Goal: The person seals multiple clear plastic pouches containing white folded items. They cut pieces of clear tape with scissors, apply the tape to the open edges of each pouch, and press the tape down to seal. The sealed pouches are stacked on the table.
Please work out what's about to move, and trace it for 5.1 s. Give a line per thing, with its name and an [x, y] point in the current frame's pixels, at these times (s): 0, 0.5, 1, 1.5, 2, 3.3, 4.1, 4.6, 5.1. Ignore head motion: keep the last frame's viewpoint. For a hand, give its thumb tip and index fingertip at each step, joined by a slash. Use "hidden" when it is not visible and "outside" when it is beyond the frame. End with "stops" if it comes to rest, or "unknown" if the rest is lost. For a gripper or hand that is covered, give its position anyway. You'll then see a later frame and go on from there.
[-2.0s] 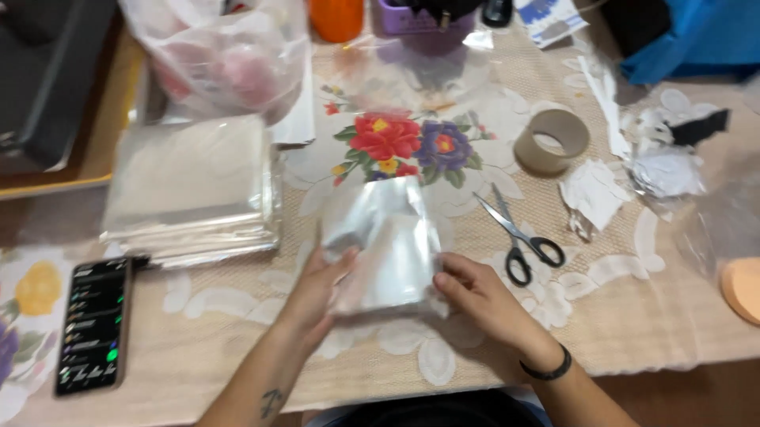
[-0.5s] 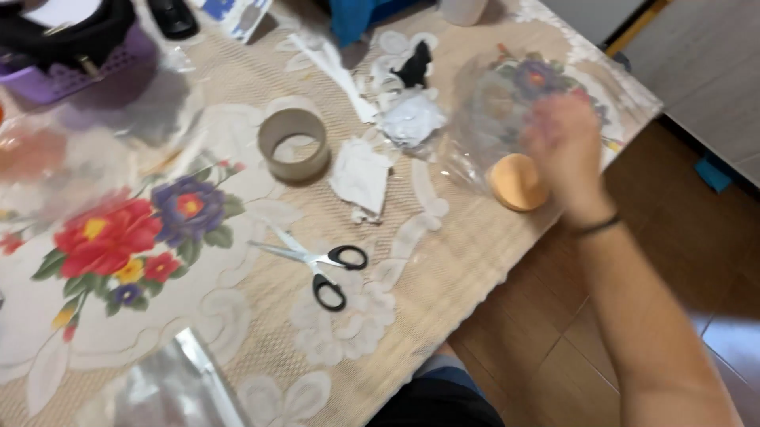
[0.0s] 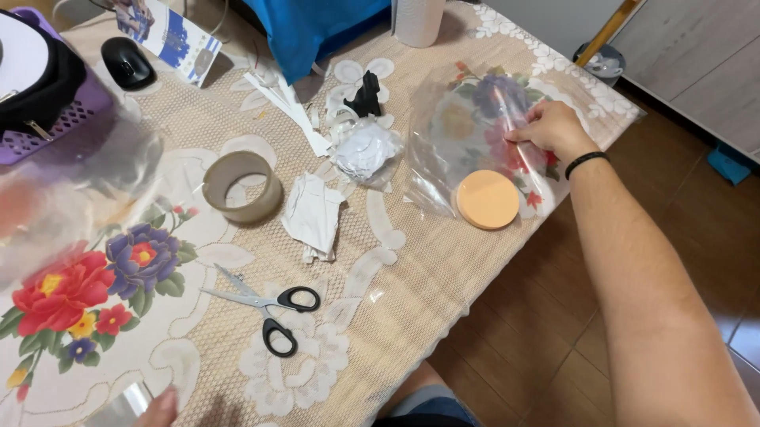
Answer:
stack of clear plastic pouches: [119, 410] [119, 410] [119, 410] [119, 410] outside outside outside stops
black-handled scissors: [266, 305] [266, 305] [267, 314] [329, 297] stops
crumpled clear plastic bag: [475, 136] [496, 132] [496, 132] hidden hidden hidden hidden hidden hidden
right hand: [502, 141]/[522, 126] [437, 209]/[432, 172] [279, 366]/[267, 325] outside outside [283, 424]/[302, 366] outside outside outside

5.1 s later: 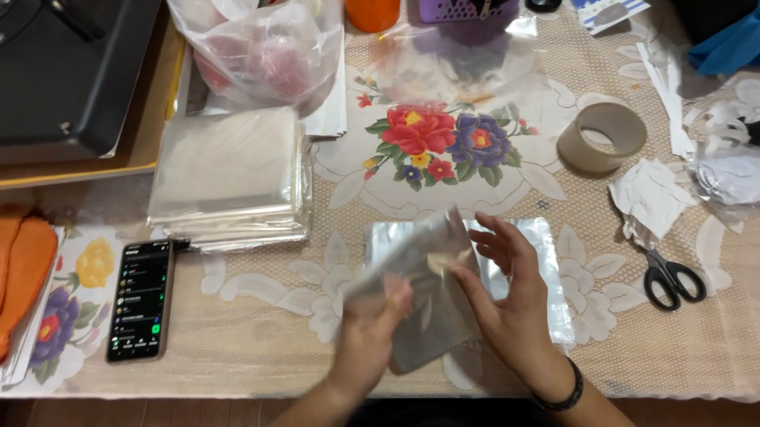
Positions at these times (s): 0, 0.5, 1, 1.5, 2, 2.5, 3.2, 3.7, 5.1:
stack of clear plastic pouches: [487, 273] [487, 273] [487, 273] [487, 273] [487, 273] [487, 273] [487, 273] [453, 283] [460, 277]
folded bunch of clear pouches: [422, 291] [455, 291] [494, 291] [493, 289] [495, 280] [460, 289] [451, 286] hidden hidden
white cloth: [650, 199] [650, 199] [650, 199] [650, 199] [650, 199] [650, 199] [650, 199] [650, 199] [622, 180]
left hand: [410, 292]/[426, 298] [443, 285]/[454, 269] [505, 319]/[477, 251] [494, 320]/[476, 239] [435, 283]/[428, 213] [388, 295]/[375, 241] [385, 303]/[369, 253] [373, 285]/[368, 256] [517, 411]/[502, 319]
right hand: [455, 277]/[488, 226] [491, 252]/[437, 245] [478, 280]/[444, 250] [495, 277]/[461, 253] [540, 264]/[504, 251] [544, 278]/[520, 268] [430, 295]/[449, 245] [445, 283]/[443, 264] [621, 200]/[615, 188]

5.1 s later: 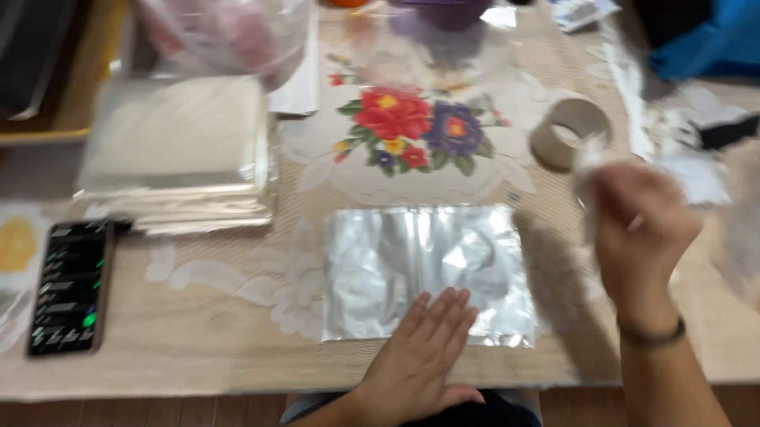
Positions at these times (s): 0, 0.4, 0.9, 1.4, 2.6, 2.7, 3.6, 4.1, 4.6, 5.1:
white cloth: [594, 172] [329, 300] [382, 253] [407, 226] [551, 200] [561, 199] [537, 259] [523, 236] [373, 312] [524, 256]
left hand: [486, 397]/[474, 308] [481, 397]/[480, 312] [442, 410]/[427, 334] [400, 385]/[397, 322] [447, 287]/[442, 225] [449, 292]/[447, 224] [401, 261]/[395, 212] [392, 217]/[394, 191] [389, 234]/[393, 204] [384, 228]/[369, 169]
right hand: [592, 192]/[587, 179] [348, 297]/[314, 294] [400, 251]/[380, 226] [435, 235]/[403, 211] [545, 232]/[540, 199] [552, 244]/[545, 204] [538, 282]/[533, 235] [524, 264]/[515, 226] [383, 337]/[351, 312] [513, 270]/[515, 221]

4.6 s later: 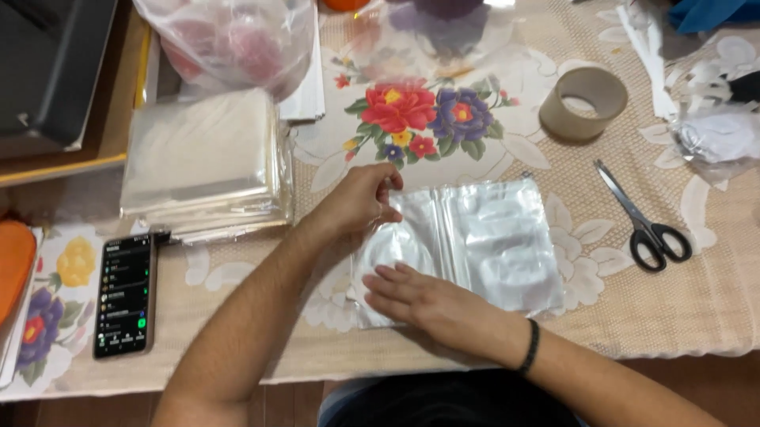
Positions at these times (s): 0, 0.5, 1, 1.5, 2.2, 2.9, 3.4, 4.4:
single clear plastic pouch: [451, 249] [444, 251] [448, 248] [484, 226] [484, 118] [453, 106] [440, 121] [435, 119]
white cloth: [382, 297] [521, 229] [497, 240] [599, 243] [625, 210] [641, 61] [429, 112] [490, 144]
left hand: [397, 224]/[399, 195] [387, 217]/[370, 163] [367, 239]/[384, 218] [406, 177]/[442, 169] [443, 2]/outside [381, 96]/[391, 65] [394, 151]/[400, 117] [394, 161]/[396, 108]
right hand: [396, 321]/[363, 299] [517, 246]/[513, 196] [526, 271]/[484, 229] [627, 238]/[602, 235] [612, 174]/[584, 150] [590, 44]/[596, 61] [452, 126]/[447, 97] [506, 162]/[488, 164]

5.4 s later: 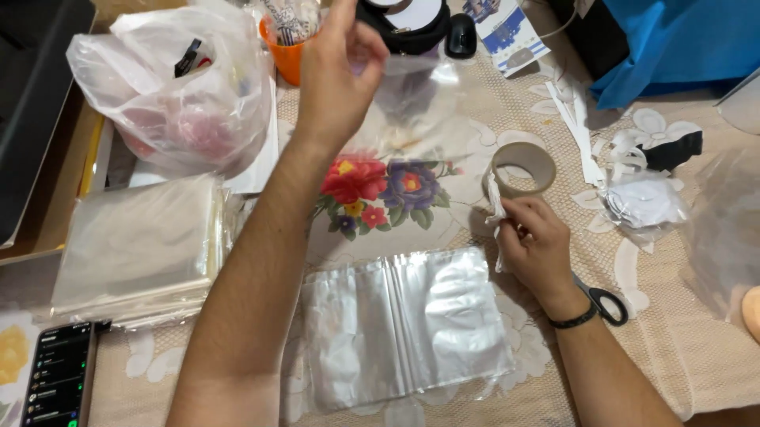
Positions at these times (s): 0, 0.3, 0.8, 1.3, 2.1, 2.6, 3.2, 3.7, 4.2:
single clear plastic pouch: [398, 130] [402, 125] [390, 128] [382, 126] stops
white cloth: [495, 211] [487, 216] [467, 223] [354, 129] [394, 144] [345, 162] [335, 146] [455, 96] [453, 85]
left hand: [374, 66]/outside [355, 140]/[360, 144] [338, 169]/[351, 164] [367, 188]/[362, 166] [355, 179]/[349, 154] [334, 175]/[323, 147] [341, 171]/[339, 146] stops
right hand: [506, 218]/[498, 201] [500, 227]/[487, 210] [478, 226]/[469, 203] [360, 137]/[346, 120] [413, 168]/[391, 144] [364, 187]/[335, 159] [359, 164]/[333, 131] [445, 119]/[446, 97] [461, 121]/[455, 92]

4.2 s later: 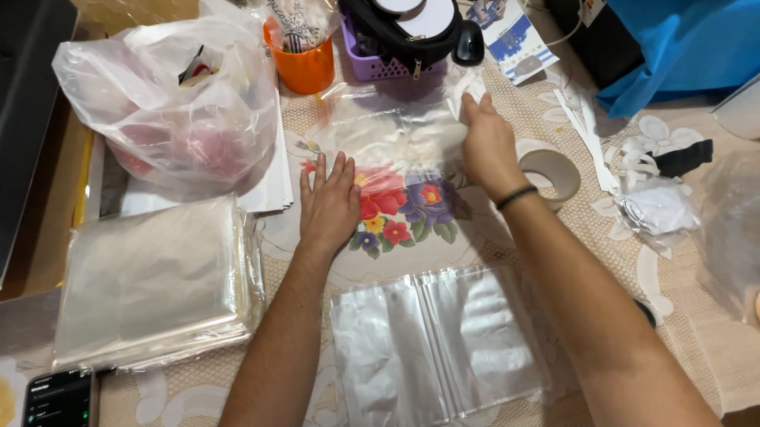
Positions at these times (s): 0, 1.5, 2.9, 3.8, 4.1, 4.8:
white cloth: [467, 95] [413, 338] [412, 417] [377, 369] [406, 301] [496, 309]
left hand: [355, 186]/[351, 161] [403, 406]/[395, 334] outside/[490, 377] outside/[389, 400] outside/[387, 394] outside/[387, 391]
right hand: [475, 131]/[468, 101] [438, 379]/[412, 335] outside/[414, 426] [417, 381]/[369, 361] [415, 335]/[396, 296] [485, 342]/[483, 296]

